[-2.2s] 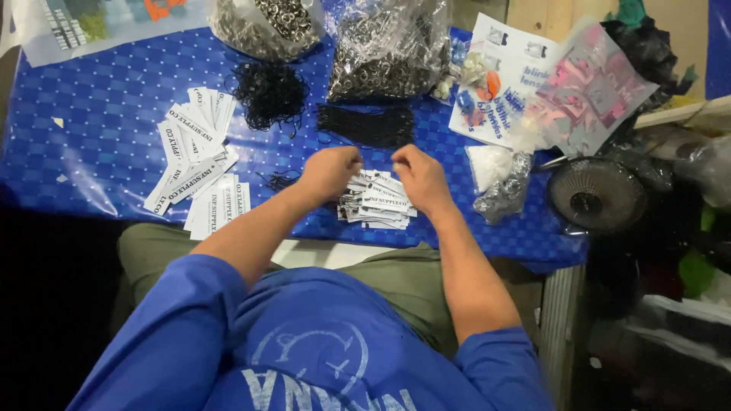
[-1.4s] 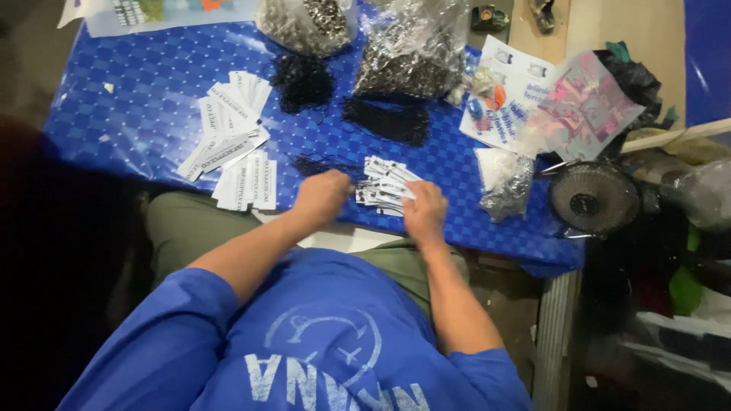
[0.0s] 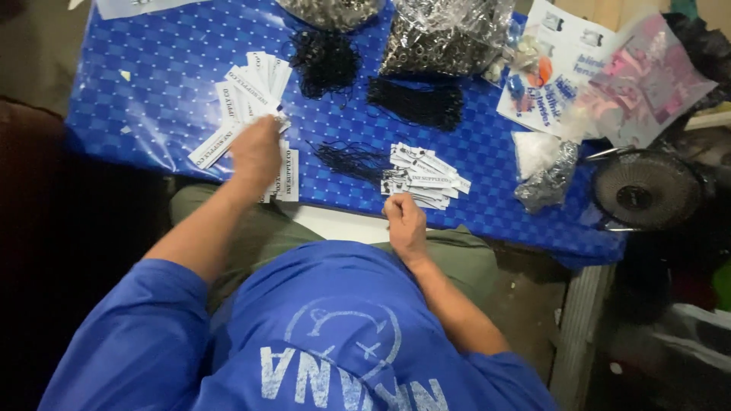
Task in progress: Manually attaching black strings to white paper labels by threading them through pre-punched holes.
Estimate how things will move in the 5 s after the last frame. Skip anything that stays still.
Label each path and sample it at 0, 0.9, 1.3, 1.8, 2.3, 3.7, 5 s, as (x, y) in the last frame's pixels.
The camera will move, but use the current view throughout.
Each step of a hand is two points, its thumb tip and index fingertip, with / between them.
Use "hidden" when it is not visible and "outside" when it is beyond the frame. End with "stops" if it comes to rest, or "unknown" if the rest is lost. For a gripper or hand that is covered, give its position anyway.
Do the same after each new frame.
white paper label: hidden (369, 215) (369, 207) (368, 203) (367, 211) (431, 168) (434, 163)
thin black string: (395, 201) (382, 191) (379, 194) (374, 187) (374, 188) (366, 155) hidden
left hand: (275, 135)/(275, 135) (370, 186)/(371, 189) (374, 198)/(371, 198) (364, 182)/(364, 183) (373, 183)/(366, 187) (321, 146)/(315, 151) (323, 184)/(319, 181)
right hand: (388, 201)/(388, 209) (386, 197)/(385, 197) (385, 202)/(382, 205) (380, 193)/(384, 193) (369, 197)/(363, 199) (453, 167)/(449, 161) (470, 151)/(472, 147)

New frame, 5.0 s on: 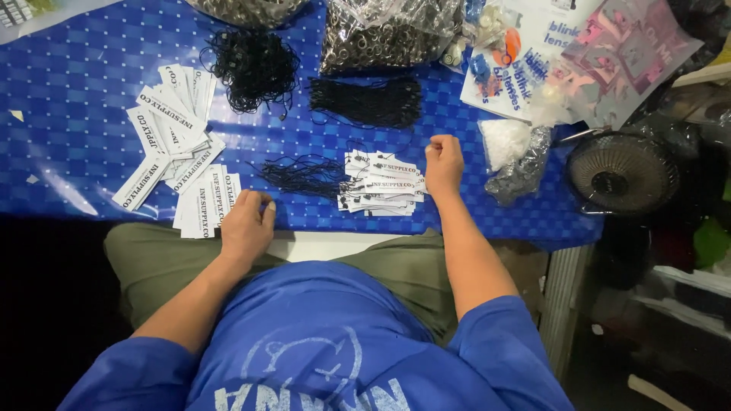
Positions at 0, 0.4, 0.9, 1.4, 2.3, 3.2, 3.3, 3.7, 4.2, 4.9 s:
thin black string: hidden hidden hidden hidden (377, 186) (334, 227) (349, 222) (351, 228) (362, 220) (345, 207)
left hand: (270, 207)/(267, 203) (271, 210)/(267, 207) (272, 210)/(268, 206) (277, 210)/(274, 205) (323, 178)/(320, 175) (328, 234)/(317, 234) (274, 211)/(247, 187) (229, 189)/(206, 170) (215, 179)/(190, 165) (180, 153)/(168, 144)
right hand: (432, 148)/(434, 144) (407, 135)/(421, 129) (423, 141)/(425, 144) (415, 140)/(418, 143) (438, 189)/(439, 182) (343, 230)/(343, 231) (354, 228)/(353, 231) (353, 228)/(353, 229) (365, 222)/(365, 223) (348, 207)/(345, 213)

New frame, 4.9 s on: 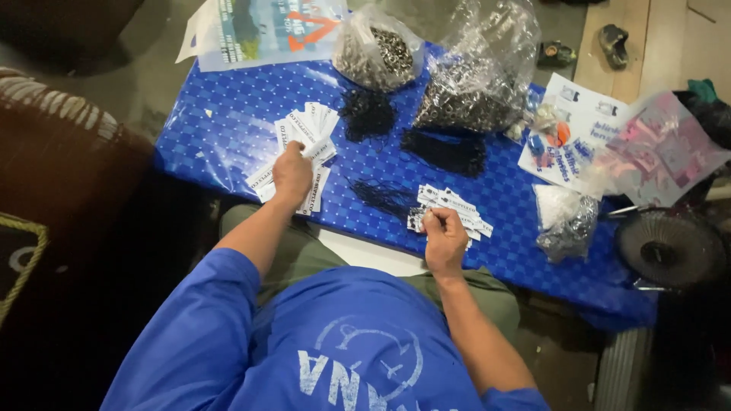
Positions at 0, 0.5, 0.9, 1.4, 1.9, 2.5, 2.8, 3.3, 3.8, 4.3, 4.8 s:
white paper label: (315, 147) (363, 166) (403, 210) (400, 221) (382, 238) (385, 238) (407, 214) (461, 214) (464, 223) (458, 200) (458, 199)
thin black string: (428, 211) (409, 198) (414, 207) (413, 213) (400, 220) (389, 227) (372, 206) (398, 212) (408, 202) (407, 190) hidden
left hand: (306, 159)/(300, 152) (352, 182)/(349, 170) (398, 229)/(409, 202) (392, 233)/(407, 211) (392, 213)/(401, 219) (386, 217)/(386, 224) (362, 196)/(368, 202) (362, 198)/(367, 203) (380, 182)/(382, 189) (370, 183)/(366, 188) (385, 195)/(387, 174)
right hand: (430, 212)/(427, 216) (413, 196)/(410, 200) (415, 208)/(410, 214) (418, 215)/(413, 222) (404, 223)/(403, 230) (394, 232)/(396, 231) (430, 219)/(432, 221) (445, 227)/(449, 231) (448, 224)/(445, 222) (460, 203)/(457, 194) (434, 201)/(428, 190)

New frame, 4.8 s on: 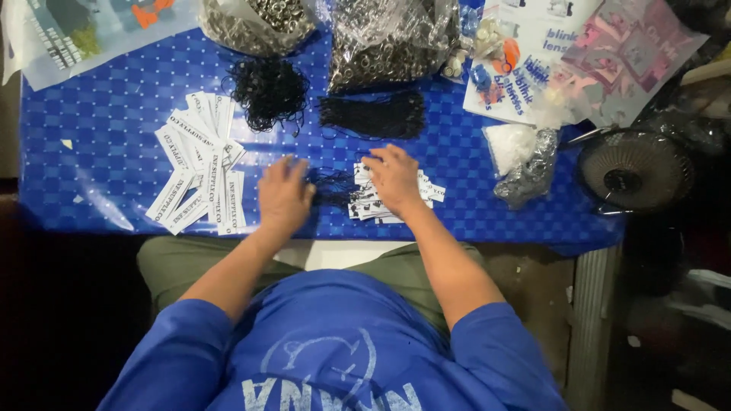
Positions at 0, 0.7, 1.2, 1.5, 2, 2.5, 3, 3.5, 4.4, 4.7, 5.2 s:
thin black string: hidden hidden hidden hidden (406, 137) (399, 154) (374, 191) (369, 212) (397, 218) stops
left hand: (312, 186)/(307, 162) (309, 208)/(302, 183) (292, 214)/(285, 190) (349, 192)/(348, 157) (375, 134)/(375, 138) (355, 149)/(350, 154) (369, 198)/(376, 180) (365, 212)/(369, 185) (218, 185)/(202, 183) (214, 191)/(200, 190) (250, 203)/(213, 182)
right hand: (374, 172)/(364, 162) (413, 152)/(418, 139) (415, 155)/(419, 153) (405, 150)/(409, 150) (430, 149)/(433, 150) (439, 166)/(442, 165) (375, 203)/(375, 195) (369, 222)/(370, 220) (399, 218)/(398, 218) (392, 219)/(392, 219) (393, 219)/(393, 220)

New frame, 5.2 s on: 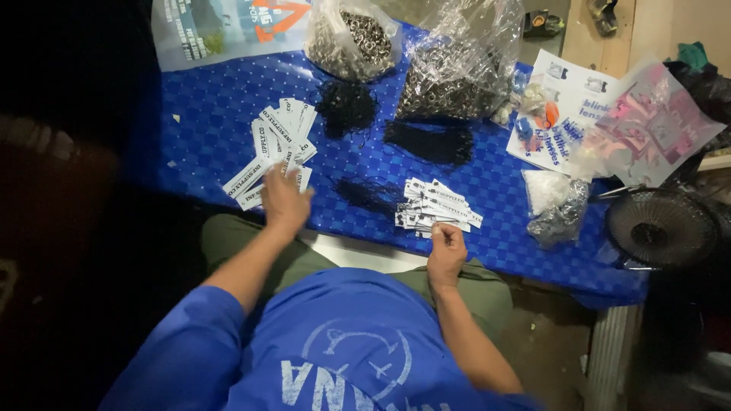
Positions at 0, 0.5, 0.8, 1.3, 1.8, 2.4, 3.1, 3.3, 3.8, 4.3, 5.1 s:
white paper label: hidden hidden hidden hidden (272, 141) (371, 198) (388, 208) (391, 207) (381, 235) (378, 237) (400, 204)
thin black string: (437, 227) (435, 227) (430, 228) (432, 232) (420, 223) (393, 197) (399, 200) (395, 203) (387, 209) (386, 211) (381, 189)
left hand: (313, 190)/(289, 165) (319, 213)/(310, 189) (319, 211)/(310, 188) (282, 173)/(273, 169) (297, 162)/(289, 158) (368, 209)/(373, 188) (385, 217)/(396, 198) (385, 208)/(394, 201) (390, 208)/(386, 213) (389, 211)/(387, 217) (362, 176)/(370, 182)
right hand: (437, 228)/(437, 228) (435, 226)/(435, 227) (431, 227)/(431, 229) (434, 232)/(432, 234) (420, 222)/(419, 225) (393, 199)/(391, 200) (402, 199)/(401, 207) (400, 202)/(399, 210) (390, 212)/(393, 215) (390, 213)/(393, 212) (391, 222)/(393, 216)

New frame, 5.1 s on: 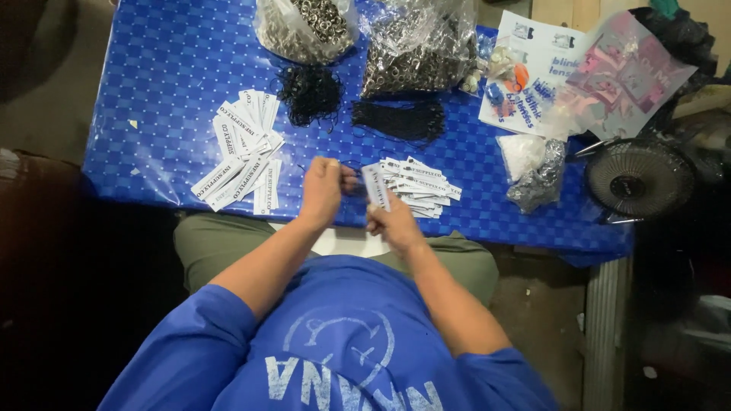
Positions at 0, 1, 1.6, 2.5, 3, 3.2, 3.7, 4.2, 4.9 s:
white paper label: (376, 187) (427, 170) (412, 166) (417, 171) (417, 171) (417, 171) (417, 171) (417, 171) hidden
thin black string: hidden hidden hidden hidden hidden hidden (387, 183) (389, 196) (379, 217)
left hand: (333, 164)/(341, 169) (310, 153)/(305, 160) (321, 172)/(316, 152) (388, 191)/(375, 173) (360, 203)/(350, 182) (361, 205)/(354, 185) (384, 186)/(380, 180) (384, 201)/(377, 203) (348, 231)/(348, 228)
right hand: (369, 207)/(371, 200) (442, 175)/(446, 168) (418, 168)/(412, 154) (428, 166)/(427, 160) (426, 165)/(431, 165) (431, 161)/(432, 167) (395, 194)/(394, 187) (398, 183)/(368, 186) (424, 182)/(413, 180)

